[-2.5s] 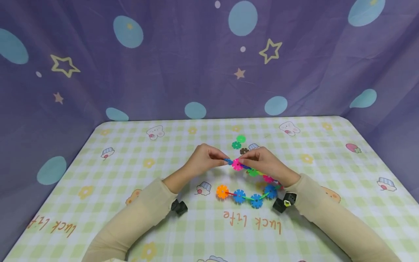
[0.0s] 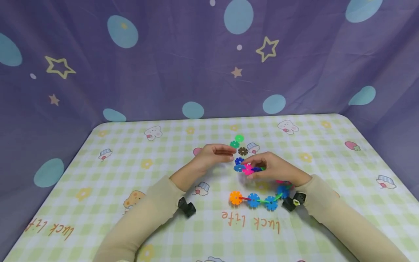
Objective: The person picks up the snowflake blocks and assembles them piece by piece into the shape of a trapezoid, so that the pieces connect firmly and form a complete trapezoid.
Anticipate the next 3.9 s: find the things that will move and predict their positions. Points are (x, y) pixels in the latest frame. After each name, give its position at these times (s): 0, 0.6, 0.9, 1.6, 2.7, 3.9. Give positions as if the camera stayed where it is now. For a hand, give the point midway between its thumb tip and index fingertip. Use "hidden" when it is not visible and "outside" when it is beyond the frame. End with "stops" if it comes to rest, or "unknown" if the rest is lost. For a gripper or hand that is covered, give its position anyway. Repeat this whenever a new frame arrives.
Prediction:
light blue snowflake block: (239, 168) (242, 167) (244, 164) (244, 165) (244, 159) (243, 163)
left hand: (230, 155) (235, 160) (235, 161) (235, 164) (228, 157) (231, 159)

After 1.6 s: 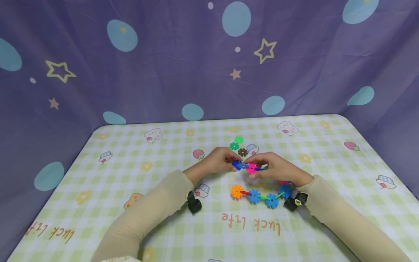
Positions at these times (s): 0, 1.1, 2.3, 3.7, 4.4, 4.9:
dark blue snowflake block: (237, 165) (231, 159) (233, 161) (236, 161) (238, 162) (241, 159)
left hand: (235, 165) (227, 158) (231, 161) (232, 161) (226, 150) (229, 147)

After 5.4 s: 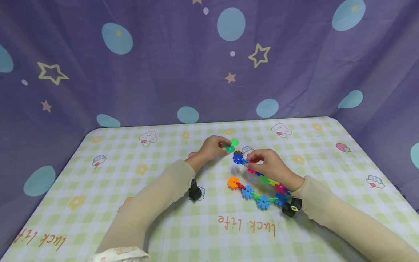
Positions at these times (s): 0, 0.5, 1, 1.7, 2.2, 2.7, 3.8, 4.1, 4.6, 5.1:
multicolored snowflake block chain: (264, 180) (267, 182) (266, 185) (258, 185) (255, 185) (255, 184) (244, 190) stops
dark green snowflake block: (230, 148) (229, 151) (227, 154) (226, 157) (232, 159) (231, 159) (230, 161) stops
left hand: (226, 148) (225, 150) (225, 155) (225, 158) (229, 159) (229, 160) (227, 161) (228, 161) stops
right hand: (240, 165) (242, 165) (243, 164) (243, 161) (239, 159) (237, 152) (237, 155) stops

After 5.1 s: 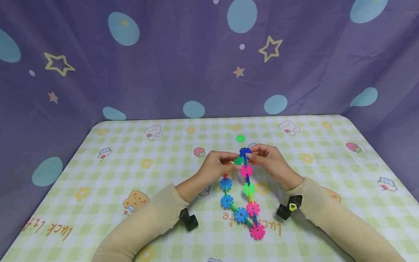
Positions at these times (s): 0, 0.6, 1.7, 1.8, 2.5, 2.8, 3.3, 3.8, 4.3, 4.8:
multicolored snowflake block chain: (249, 189) (244, 190) (237, 198) (237, 198) (240, 199) (241, 201) stops
light blue snowflake block: (246, 162) (245, 162) (243, 170) (242, 170) (246, 172) (249, 173) (250, 174) stops
dark blue snowflake block: (245, 152) (245, 152) (245, 160) (245, 160) (248, 164) (250, 165) stops
dark green snowflake block: (239, 161) (239, 160) (239, 167) (238, 167) (241, 170) (243, 171) (244, 171) stops
left hand: (236, 161) (236, 161) (235, 167) (234, 168) (231, 162) (232, 154) (239, 150) (240, 153) stops
right hand: (243, 154) (244, 156) (243, 165) (242, 165) (245, 167) (247, 168) (245, 167) (243, 169) (241, 171) (241, 173)

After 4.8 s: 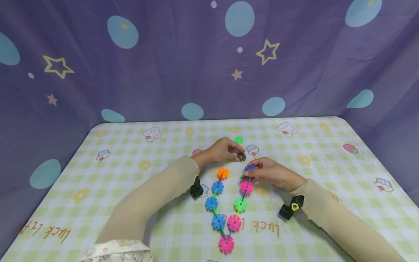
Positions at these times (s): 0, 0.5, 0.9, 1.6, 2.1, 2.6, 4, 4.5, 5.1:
multicolored snowflake block chain: (240, 205) (242, 200) (243, 196) (243, 197) (243, 198) (243, 198) (237, 189) stops
light blue snowflake block: (249, 178) (251, 175) (251, 172) (251, 172) (251, 173) (251, 172) stops
dark blue snowflake block: (251, 168) (253, 165) (254, 162) (254, 163) (254, 163) (254, 163) (255, 158) (257, 159) (259, 160)
dark green snowflake block: (244, 175) (244, 170) (245, 168) (245, 168) (244, 168) (244, 169) (246, 163) stops
brown snowflake block: (241, 156) (236, 156) (234, 157) (233, 162) (233, 163) (231, 162) (237, 161) (240, 162) (242, 162)
left hand: (238, 156) (233, 158) (231, 158) (229, 162) (231, 165) (230, 164) (235, 162) (239, 164) (239, 162)
right hand: (239, 174) (240, 170) (242, 166) (241, 166) (241, 167) (241, 166) (244, 162) stops

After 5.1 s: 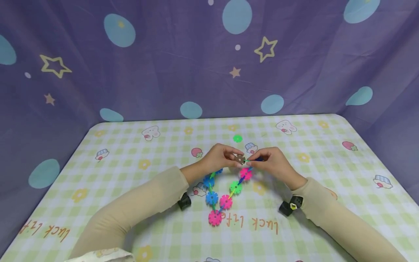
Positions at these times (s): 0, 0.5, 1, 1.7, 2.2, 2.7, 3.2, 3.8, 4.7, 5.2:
dark blue snowflake block: (258, 159) (257, 164) (256, 169) (258, 170) (259, 168) (259, 167) (258, 169) (257, 159) (258, 156) (258, 156)
light green snowflake block: (238, 138) (238, 138) (238, 138) (238, 138) (238, 140) (234, 143) (231, 153) (231, 156) (236, 154) (236, 154)
left hand: (238, 160) (239, 160) (235, 158) (233, 138) (235, 140) (231, 143) (228, 151) (226, 156) (230, 155) (230, 155)
right hand: (243, 162) (243, 163) (241, 164) (242, 163) (241, 162) (240, 163) (239, 160) (236, 160) (239, 155) (238, 154)

